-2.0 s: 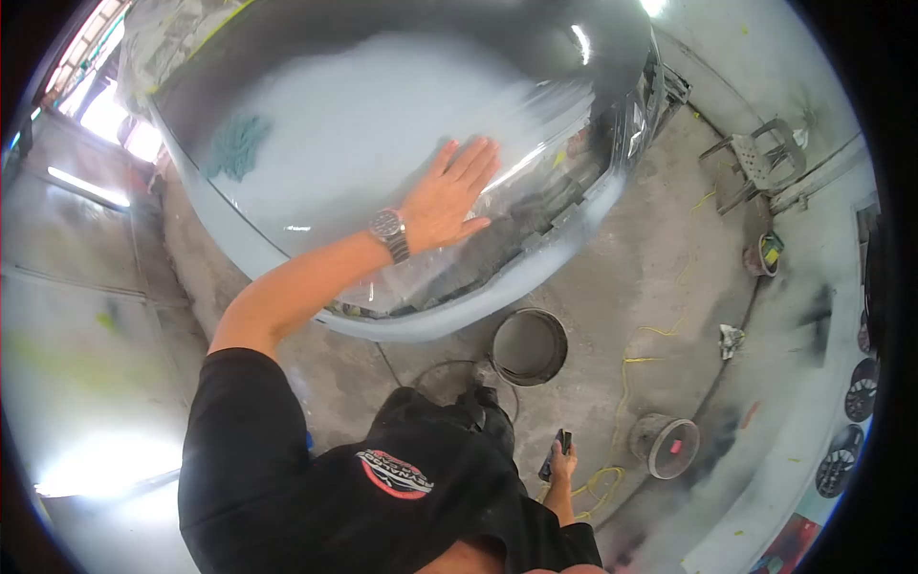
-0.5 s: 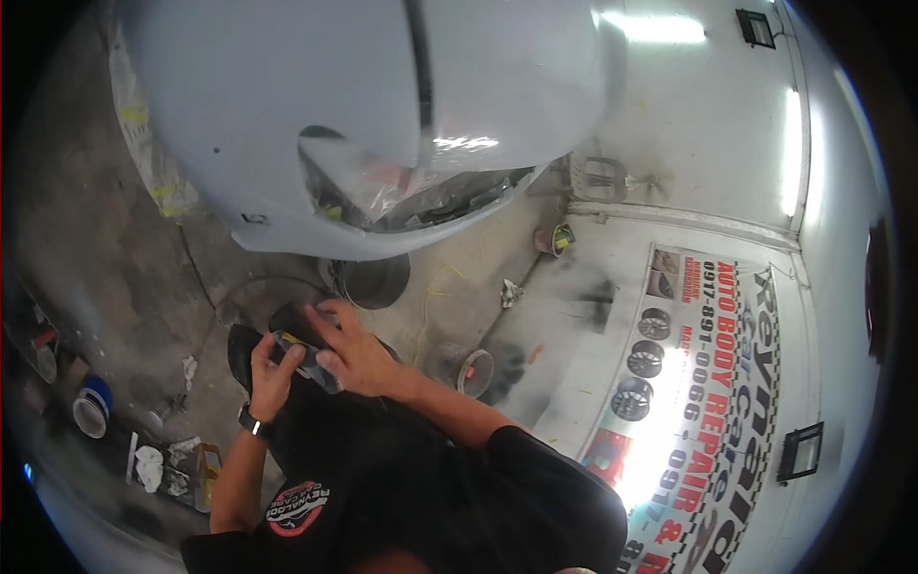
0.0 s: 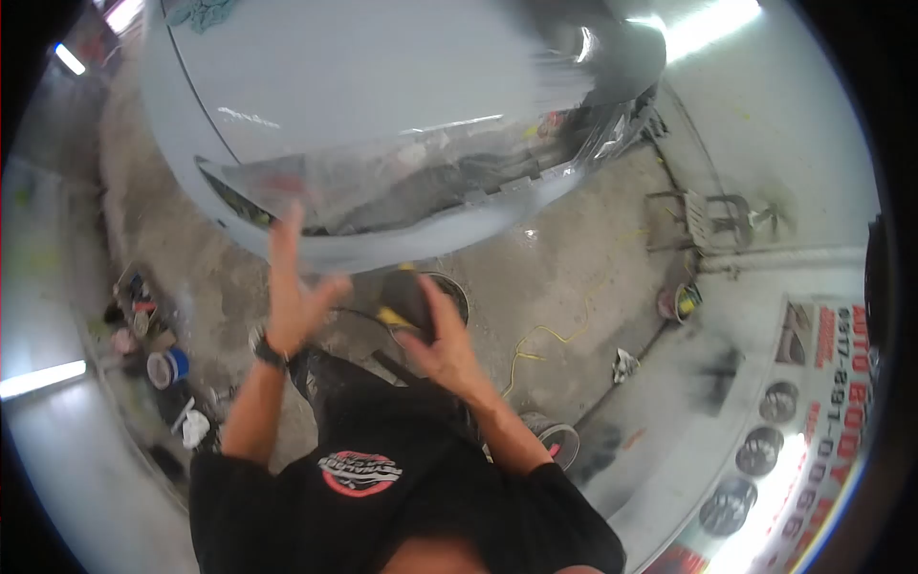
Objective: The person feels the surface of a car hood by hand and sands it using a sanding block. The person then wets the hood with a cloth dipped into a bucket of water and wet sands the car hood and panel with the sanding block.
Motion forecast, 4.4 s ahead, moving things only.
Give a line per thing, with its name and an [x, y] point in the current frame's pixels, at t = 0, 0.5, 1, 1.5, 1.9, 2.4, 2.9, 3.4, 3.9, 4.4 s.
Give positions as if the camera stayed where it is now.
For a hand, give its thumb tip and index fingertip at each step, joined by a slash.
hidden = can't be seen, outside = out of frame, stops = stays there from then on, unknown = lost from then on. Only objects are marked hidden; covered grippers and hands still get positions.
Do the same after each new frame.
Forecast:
black and yellow sanding block: [406, 300] [604, 419] hidden hidden hidden [625, 219] [629, 220] hidden hidden hidden
left hand: [338, 268]/[298, 209] [301, 68]/[228, 117] [279, 74]/[219, 142] [427, 55]/[364, 101] [550, 55]/[518, 82] [592, 71]/[571, 85] [573, 70]/[553, 65] [396, 22]/[329, 76] [500, 18]/[454, 43] [506, 26]/[458, 48]
right hand: [400, 337]/[423, 276] [598, 424]/[607, 418] [613, 337]/[610, 338] [639, 256]/[637, 263] [641, 217]/[640, 223] [621, 210]/[618, 216] [624, 213]/[622, 218] [614, 200]/[614, 202] [609, 178]/[605, 179] [621, 170]/[618, 171]

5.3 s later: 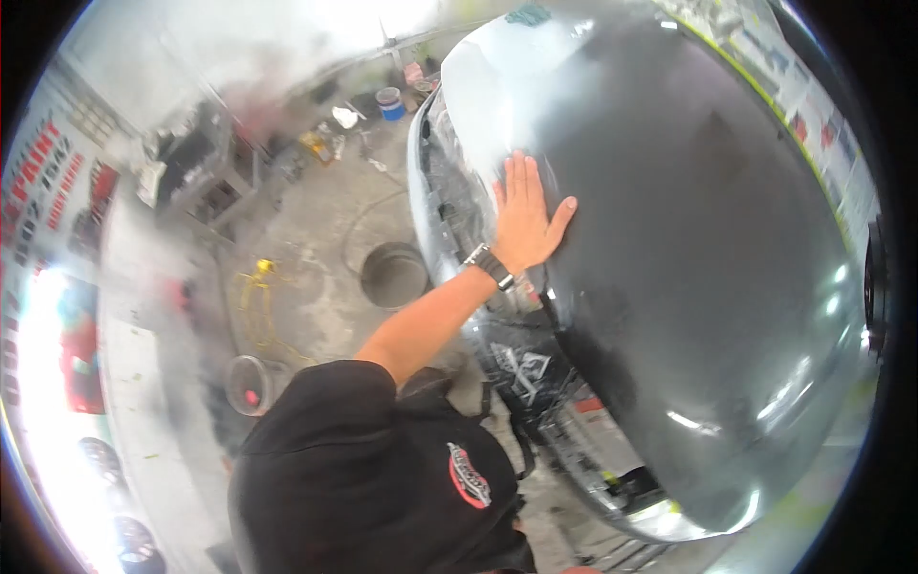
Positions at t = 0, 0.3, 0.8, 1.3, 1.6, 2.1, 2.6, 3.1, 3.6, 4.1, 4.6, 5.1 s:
black and yellow sanding block: hidden [493, 506] [474, 491] [473, 488] [484, 485] [461, 430] [463, 264] [475, 132] [485, 120] [507, 102] [513, 87] [528, 69]
left hand: [570, 203]/[525, 158] [593, 299]/[568, 240] [587, 301]/[572, 247] [590, 303]/[576, 250] [587, 307]/[573, 252] [531, 164]/[505, 117] [487, 81]/[469, 64] [485, 61]/[472, 43] [481, 63]/[470, 43] [492, 55]/[475, 36] [486, 54]/[475, 36] [481, 61]/[473, 40]
right hand: [518, 495]/[518, 502] [500, 498]/[498, 501] [483, 482]/[479, 484] [478, 479]/[482, 481] [490, 480]/[494, 480] [454, 429]/[481, 423] [452, 286]/[481, 249] [483, 154]/[477, 115] [485, 150]/[485, 94] [505, 118]/[515, 78] [513, 108]/[515, 65] [525, 91]/[532, 54]

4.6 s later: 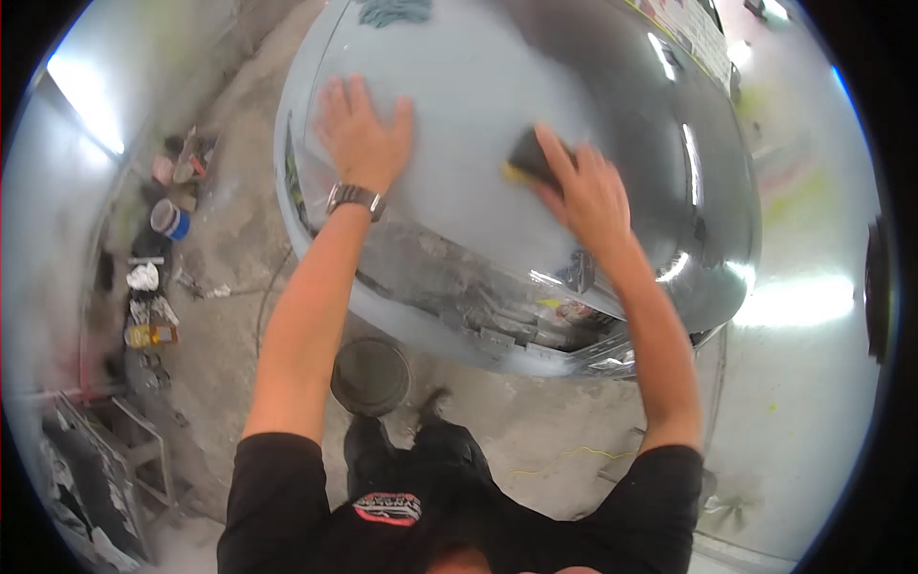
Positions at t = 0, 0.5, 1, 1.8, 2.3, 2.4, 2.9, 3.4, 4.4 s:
black and yellow sanding block: [538, 159] [538, 121] [547, 121] [551, 103] [571, 102] [580, 178] [585, 179] [581, 135] [582, 104]
left hand: [407, 101]/[352, 74] [405, 117]/[359, 83] [405, 117]/[361, 82] [401, 119]/[362, 84] [396, 120]/[359, 84] stops
right hand: [540, 185]/[538, 128] [540, 153]/[543, 98] [548, 149]/[552, 95] [546, 130]/[557, 80] [565, 127]/[579, 79] [574, 205]/[588, 151] [579, 193]/[591, 141] [577, 151]/[582, 100] [581, 131]/[588, 85]

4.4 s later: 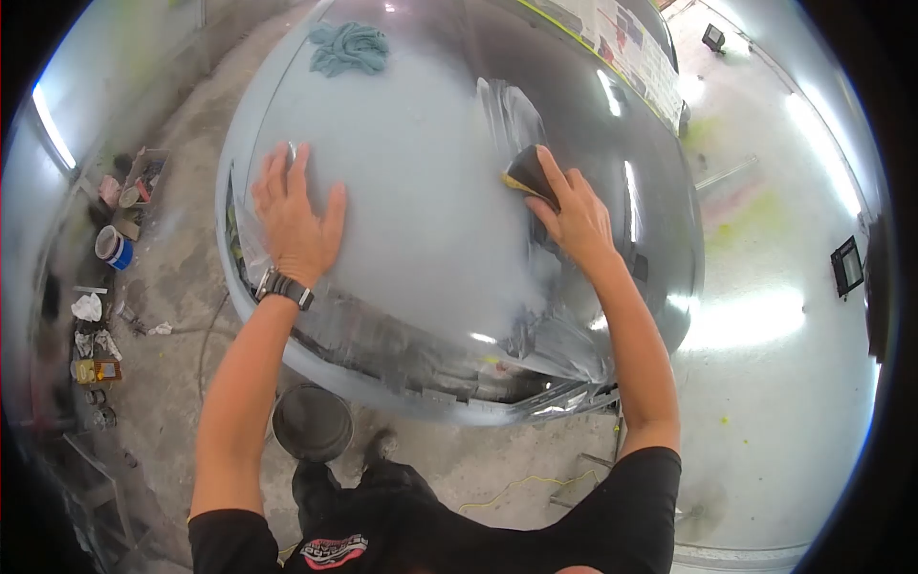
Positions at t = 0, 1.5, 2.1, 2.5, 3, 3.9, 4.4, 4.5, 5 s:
black and yellow sanding block: [532, 174] [528, 217] [533, 294] [523, 158] [528, 158] [522, 96] [503, 89] [501, 84] [482, 60]
right hand: [529, 201]/[541, 153] [525, 244]/[536, 191] [525, 319]/[540, 270] [519, 192]/[540, 142] [521, 184]/[543, 143] [520, 113]/[541, 83] [502, 115]/[518, 77] [498, 106]/[518, 72] [479, 79]/[501, 48]

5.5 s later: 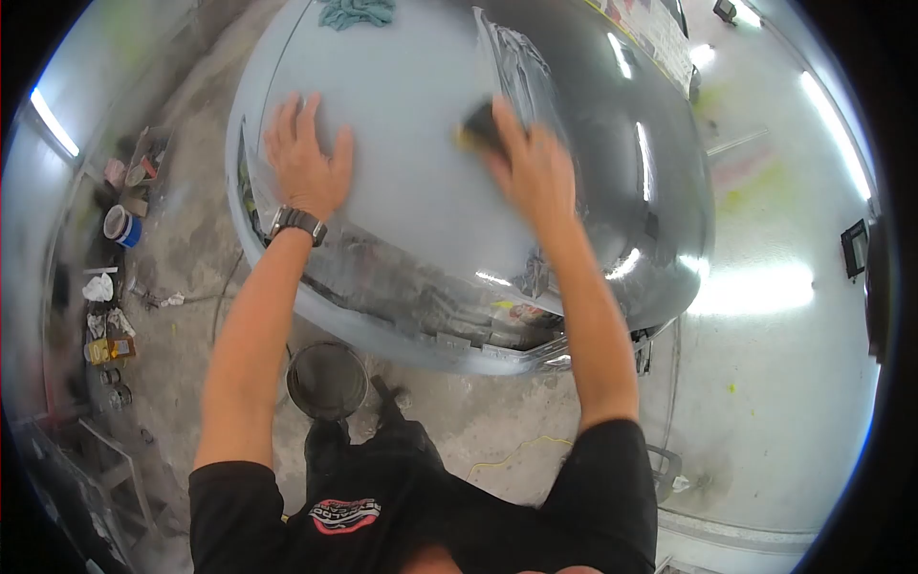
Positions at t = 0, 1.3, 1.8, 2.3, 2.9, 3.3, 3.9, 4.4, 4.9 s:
black and yellow sanding block: [485, 129] [498, 237] [527, 227] [534, 219] [542, 163] [513, 51] [493, 414] [479, 403] [394, 519]
left hand: [345, 128]/[319, 95] [344, 124]/[318, 92] [343, 127]/[317, 95] [342, 123]/[318, 91] [338, 122]/[314, 90] [341, 126]/[315, 94] [448, 207]/[451, 137] [564, 290]/[600, 236] [376, 208]/[418, 138]
right hand: [491, 161]/[496, 106] [505, 256]/[503, 212] [524, 252]/[534, 207] [535, 245]/[544, 194] [536, 173]/[549, 124] [510, 77]/[531, 41] [483, 423]/[512, 403] [469, 412]/[493, 394] [387, 512]/[395, 519]

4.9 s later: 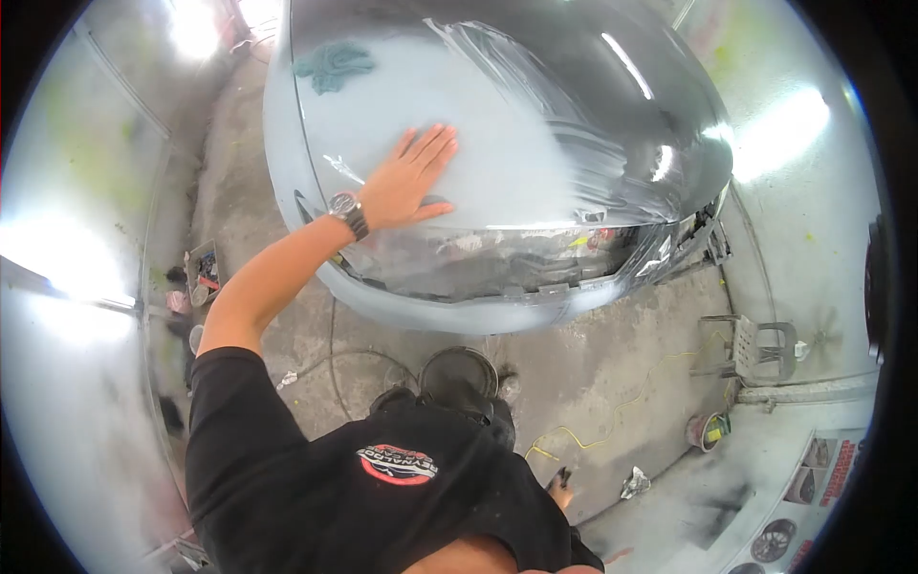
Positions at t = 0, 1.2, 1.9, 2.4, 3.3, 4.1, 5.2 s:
black and yellow sanding block: [561, 478] [550, 400] [484, 391] [459, 383] [484, 399] hidden hidden
teal cloth: [334, 66] [528, 364] [450, 394] [443, 377] [469, 383] [529, 99] [495, 33]
left hand: [449, 207]/[453, 142] [533, 382]/[531, 363] [476, 393]/[469, 383] [457, 372]/[450, 363] [476, 377]/[473, 378] [564, 130]/[558, 89] [507, 38]/[503, 22]
right hand: [553, 474]/[562, 479] [570, 397]/[550, 385] [486, 389]/[489, 387] [460, 380]/[464, 385] [493, 398]/[484, 393] [489, 515]/[483, 520] [530, 458]/[535, 463]

